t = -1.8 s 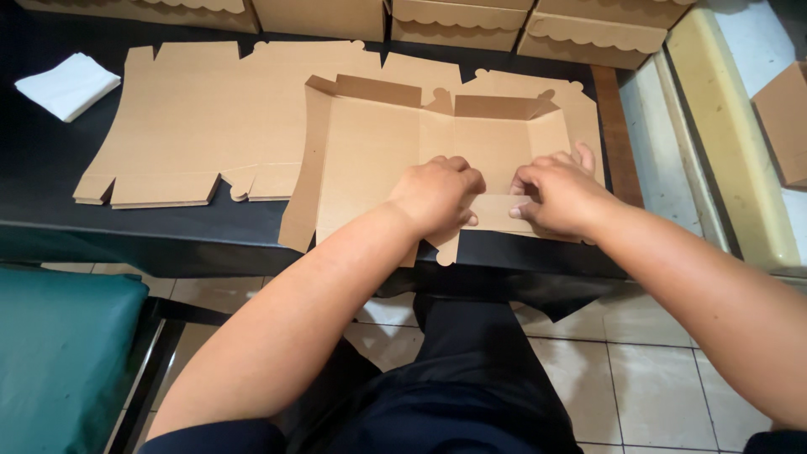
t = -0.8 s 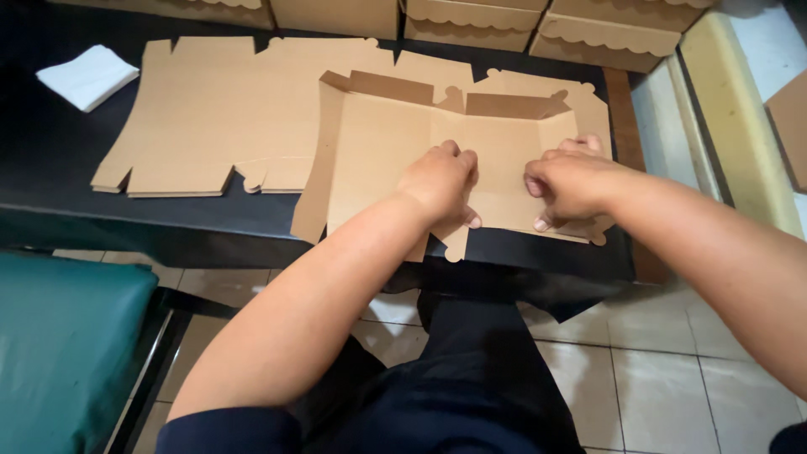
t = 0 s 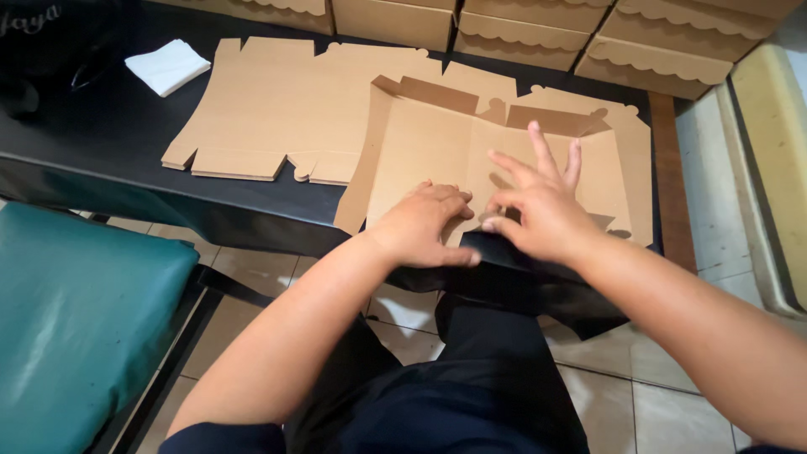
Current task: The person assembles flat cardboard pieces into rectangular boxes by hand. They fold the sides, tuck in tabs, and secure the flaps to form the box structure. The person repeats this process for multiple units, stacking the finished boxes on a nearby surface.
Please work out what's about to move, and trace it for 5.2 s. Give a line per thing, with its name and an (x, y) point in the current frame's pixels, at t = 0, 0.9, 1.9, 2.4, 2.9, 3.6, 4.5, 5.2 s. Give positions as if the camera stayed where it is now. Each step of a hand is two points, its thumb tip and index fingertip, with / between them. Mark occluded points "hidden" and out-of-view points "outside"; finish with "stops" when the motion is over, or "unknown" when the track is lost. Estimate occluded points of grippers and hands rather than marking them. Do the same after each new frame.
brown cardboard box blank: (485, 170) (480, 177) (470, 164) (475, 158) (474, 158) (469, 171) (473, 173) (493, 161)
left hand: (469, 261)/(468, 213) (410, 265)/(419, 211) (386, 213)/(384, 169) (383, 208)/(388, 168) (360, 198)/(367, 191) (350, 214)/(346, 203) (357, 203)/(330, 182) (369, 151)/(354, 137)
right hand: (487, 231)/(494, 219) (482, 233)/(480, 214) (425, 219)/(421, 190) (421, 220)/(423, 185) (444, 225)/(431, 188) (433, 256)/(421, 231) (463, 243)/(457, 223) (600, 155)/(602, 123)

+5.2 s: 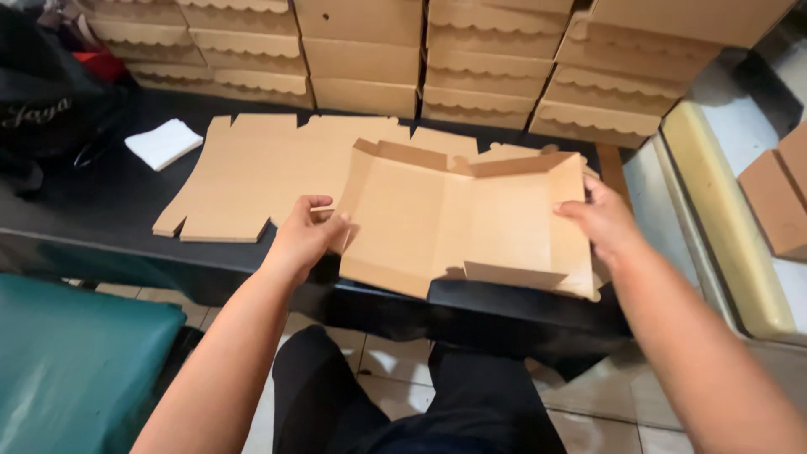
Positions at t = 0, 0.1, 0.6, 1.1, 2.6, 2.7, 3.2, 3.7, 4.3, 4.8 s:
brown cardboard box blank: (460, 217) (461, 204) (454, 96) (450, 86) (448, 110) (448, 107) (449, 99) (450, 94) (450, 101) (443, 101)
left hand: (345, 216)/(331, 203) (349, 205)/(342, 181) (450, 90)/(440, 86) (494, 110)/(489, 95) (525, 145)/(528, 139) (520, 141)/(526, 133) (515, 138)/(518, 132) (507, 133)/(509, 129) (513, 146)/(512, 124) (513, 138)/(513, 122)
right hand: (557, 206)/(558, 176) (559, 190)/(563, 150) (549, 107)/(569, 57) (538, 115)/(530, 98) (543, 116)/(555, 105) (541, 117)/(554, 105) (538, 119)/(552, 108) (538, 122)/(550, 112) stops

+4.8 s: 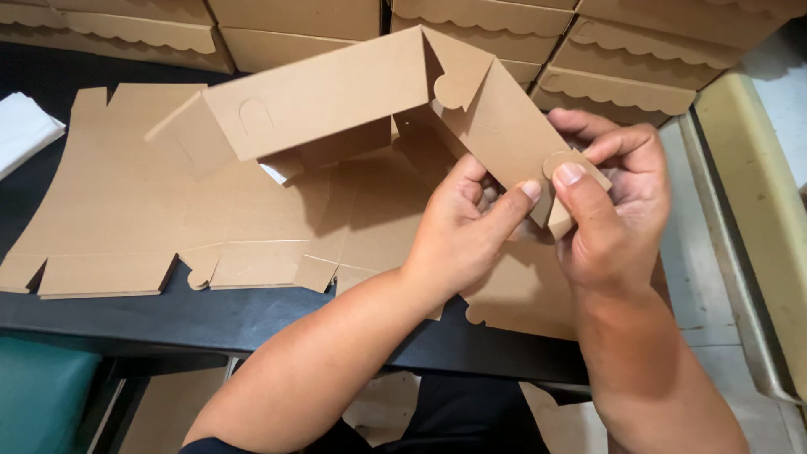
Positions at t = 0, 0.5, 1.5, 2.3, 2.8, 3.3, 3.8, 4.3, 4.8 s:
brown cardboard box blank: (416, 120) (423, 122) (406, 96) (402, 99) (412, 130) (384, 113) (410, 139) (426, 143) (424, 145)
left hand: (529, 190)/(530, 159) (522, 183)/(531, 176) (500, 158)/(504, 141) (499, 158)/(503, 138) (518, 182)/(521, 142) (429, 128)/(432, 91) (462, 160)/(472, 149) (508, 181)/(519, 146) (506, 176)/(515, 148)
right hand: (569, 170)/(593, 160) (570, 167)/(602, 159) (590, 168)/(575, 147) (551, 168)/(565, 148) (551, 166)/(579, 147) (523, 205)/(536, 184) (524, 186)/(542, 163) (540, 170)/(533, 170) (535, 186)/(543, 180)

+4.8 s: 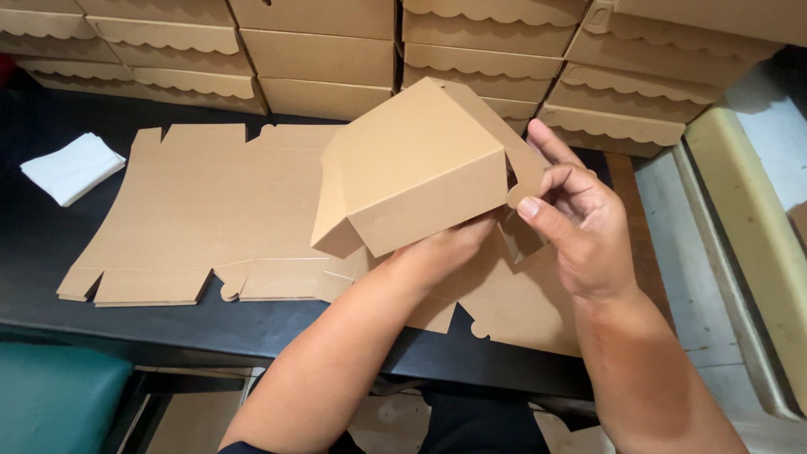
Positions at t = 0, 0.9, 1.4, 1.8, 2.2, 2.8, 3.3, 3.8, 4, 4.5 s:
brown cardboard box blank: (431, 170) (422, 151) (434, 167) (423, 165) (426, 174) (430, 174) (436, 180) stops
left hand: (504, 195)/(510, 171) (488, 182)/(492, 175) (489, 182)/(492, 147) (503, 192)/(486, 146) (506, 202)/(500, 152) (491, 187)/(482, 148) (494, 194)/(486, 157) (487, 194)/(477, 153) (480, 189)/(475, 152) (482, 190)/(486, 172)
right hand: (529, 204)/(536, 199) (528, 195)/(528, 186) (537, 193)/(534, 183) (535, 187)/(539, 178) (542, 178)/(546, 172) (530, 185)/(534, 180) (531, 192)/(541, 194) (530, 195)/(540, 194) (530, 198)/(542, 194) (541, 182)/(559, 166)

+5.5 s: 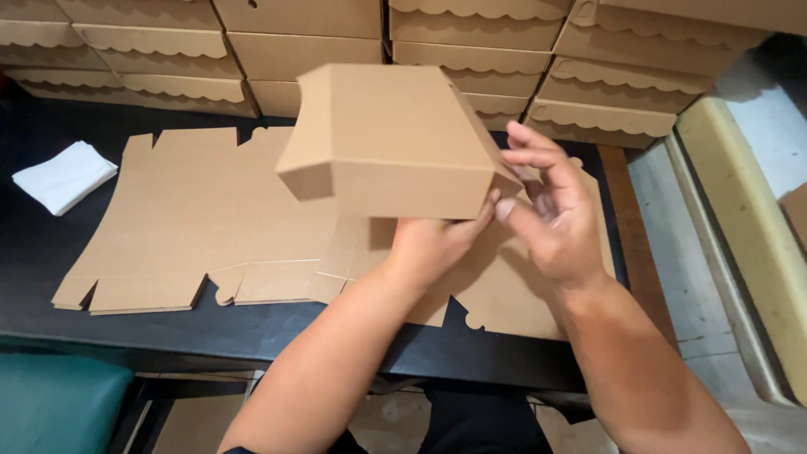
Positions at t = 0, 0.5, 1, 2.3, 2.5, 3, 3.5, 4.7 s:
brown cardboard box blank: (397, 145) (435, 160) (497, 146) (482, 146) (492, 160) (492, 157) (489, 167) (482, 176)
left hand: (495, 198)/(489, 179) (501, 237)/(502, 217) (343, 112)/(328, 96) (390, 129)/(396, 120) (402, 142)/(405, 130) (408, 139)/(407, 125) (407, 141)/(413, 133) (413, 149)/(379, 119)
right hand: (502, 205)/(510, 160) (475, 213)/(490, 148) (576, 134)/(578, 111) (570, 149)/(572, 120) (583, 142)/(607, 109) (597, 139)/(610, 105) (592, 141)/(599, 107) (556, 160)/(551, 139)

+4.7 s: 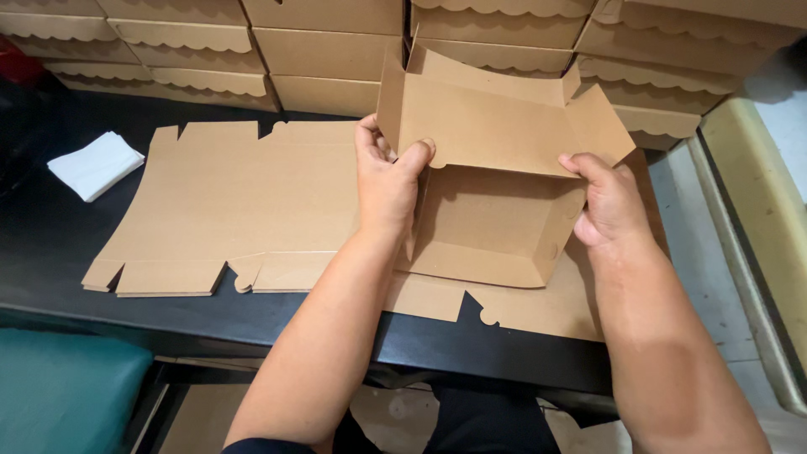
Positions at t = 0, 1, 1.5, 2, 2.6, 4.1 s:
brown cardboard box blank: (494, 170) (523, 163) (531, 182) (535, 166) (584, 135) (462, 105)
left hand: (427, 142)/(394, 112) (472, 174)/(453, 134) (454, 150)/(479, 152) (493, 191)/(478, 140) (461, 179)/(475, 164) (483, 173)/(485, 153)
right hand: (568, 156)/(563, 136) (662, 129)/(695, 120) (468, 225)/(487, 171) (512, 198)/(510, 155) (590, 158)/(607, 158) (517, 216)/(538, 159)

